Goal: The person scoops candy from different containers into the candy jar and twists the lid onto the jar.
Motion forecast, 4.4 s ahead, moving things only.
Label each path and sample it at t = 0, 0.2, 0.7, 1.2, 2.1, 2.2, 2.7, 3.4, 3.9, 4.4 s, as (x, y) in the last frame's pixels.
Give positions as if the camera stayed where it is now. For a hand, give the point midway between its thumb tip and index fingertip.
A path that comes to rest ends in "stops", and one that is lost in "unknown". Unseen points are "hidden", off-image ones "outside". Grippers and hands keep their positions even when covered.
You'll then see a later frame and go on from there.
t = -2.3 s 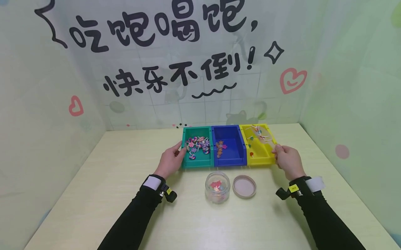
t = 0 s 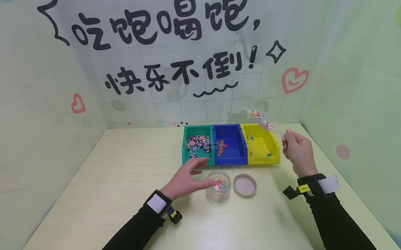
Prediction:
translucent plastic scoop: (266, 123) (265, 122) (262, 124) (260, 132) (253, 157) (251, 161) (247, 169) (247, 167) (245, 162) (239, 144)
bunch of small lollipops with white sticks: (260, 119) (259, 118) (256, 121) (253, 131) (248, 157) (247, 163) (237, 173) (217, 185) stops
left hand: (208, 167) (211, 173) (213, 179) (214, 182) (214, 182) (213, 182) (214, 182) (214, 182) (214, 181) (207, 167)
right hand: (279, 134) (279, 134) (280, 135) (279, 141) (276, 157) (270, 157) (263, 161) (267, 162) (267, 161) (261, 152)

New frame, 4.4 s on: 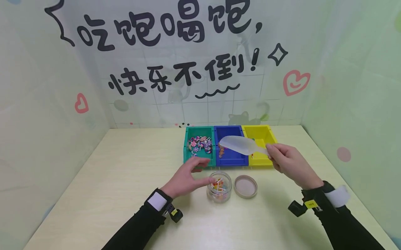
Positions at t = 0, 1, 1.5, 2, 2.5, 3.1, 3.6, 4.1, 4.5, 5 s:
translucent plastic scoop: (241, 145) (222, 120) (215, 133) (207, 146) (203, 148) (203, 145) (204, 144) (203, 145) stops
left hand: (209, 167) (183, 141) (184, 145) stops
right hand: (263, 153) (233, 132) (224, 138) (214, 146) (204, 150) (205, 149) (208, 150) (207, 149) (206, 151) (206, 152)

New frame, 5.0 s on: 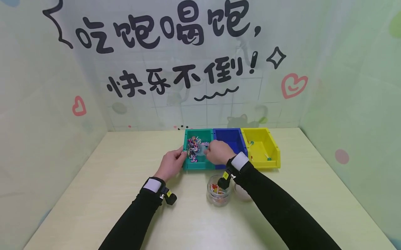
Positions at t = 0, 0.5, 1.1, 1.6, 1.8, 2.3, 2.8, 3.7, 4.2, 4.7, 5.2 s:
translucent plastic scoop: (200, 149) (200, 148) (198, 147) (198, 147) (199, 146) (202, 143) (206, 139) (222, 130) (236, 132) (246, 138) (250, 150)
bunch of swirl lollipops: hidden hidden (194, 145) (193, 144) (193, 143) (196, 140) (200, 136) (213, 127) (227, 129) (236, 134) (238, 149)
left hand: (183, 148) (184, 147) (184, 147) (184, 147) (184, 147) (184, 147) (184, 147) (180, 143) (187, 148) (203, 167) (213, 182)
right hand: (205, 154) (203, 154) (203, 154) (203, 154) (204, 153) (209, 151) (215, 149) (237, 138) (254, 140) (268, 145) (272, 154)

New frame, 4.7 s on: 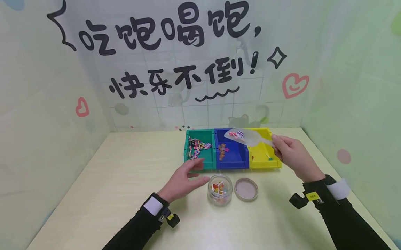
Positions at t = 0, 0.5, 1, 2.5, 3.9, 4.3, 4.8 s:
translucent plastic scoop: (246, 138) (250, 150) (248, 163) (243, 171) (248, 132) (239, 131) (236, 145)
bunch of swirl lollipops: (236, 134) (239, 149) (237, 164) (219, 187) stops
left hand: (204, 166) (214, 182) (216, 184) (216, 185) (186, 141) (184, 145) (184, 147)
right hand: (268, 144) (272, 154) (272, 162) (264, 167) (252, 147) (245, 144) (238, 154)

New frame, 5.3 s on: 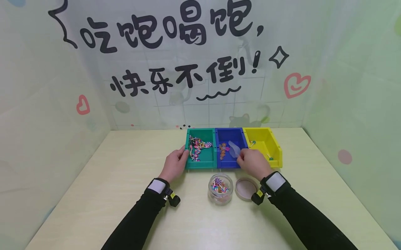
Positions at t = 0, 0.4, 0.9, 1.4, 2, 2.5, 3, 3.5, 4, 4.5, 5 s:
translucent plastic scoop: (234, 149) (228, 149) (227, 149) (226, 147) (228, 140) (235, 138) (241, 136) (249, 134) (254, 142) (256, 156) (252, 167)
bunch of pink and orange candies: (224, 148) (223, 148) (223, 147) (222, 144) (223, 136) (231, 136) (242, 138) (252, 139) (255, 146) (256, 160) (252, 171)
left hand: (185, 146) (185, 147) (186, 147) (185, 147) (185, 147) (185, 146) (185, 146) (185, 144) (205, 163) (216, 182) (216, 184)
right hand: (235, 159) (231, 158) (231, 157) (227, 154) (232, 151) (241, 151) (252, 148) (264, 146) (274, 152) (279, 159) (275, 163)

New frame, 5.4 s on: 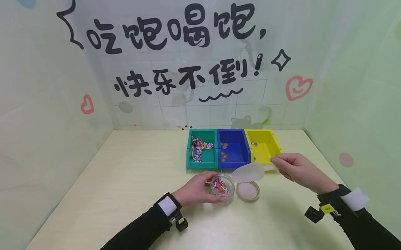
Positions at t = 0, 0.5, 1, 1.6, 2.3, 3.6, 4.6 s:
translucent plastic scoop: (251, 172) (251, 172) (250, 162) (269, 131) (274, 132) (259, 147) (260, 145)
left hand: (218, 185) (219, 185) (217, 178) (201, 149) (186, 145) (188, 148) (189, 148)
right hand: (272, 166) (273, 167) (273, 166) (278, 151) (278, 146) (261, 156) (266, 151)

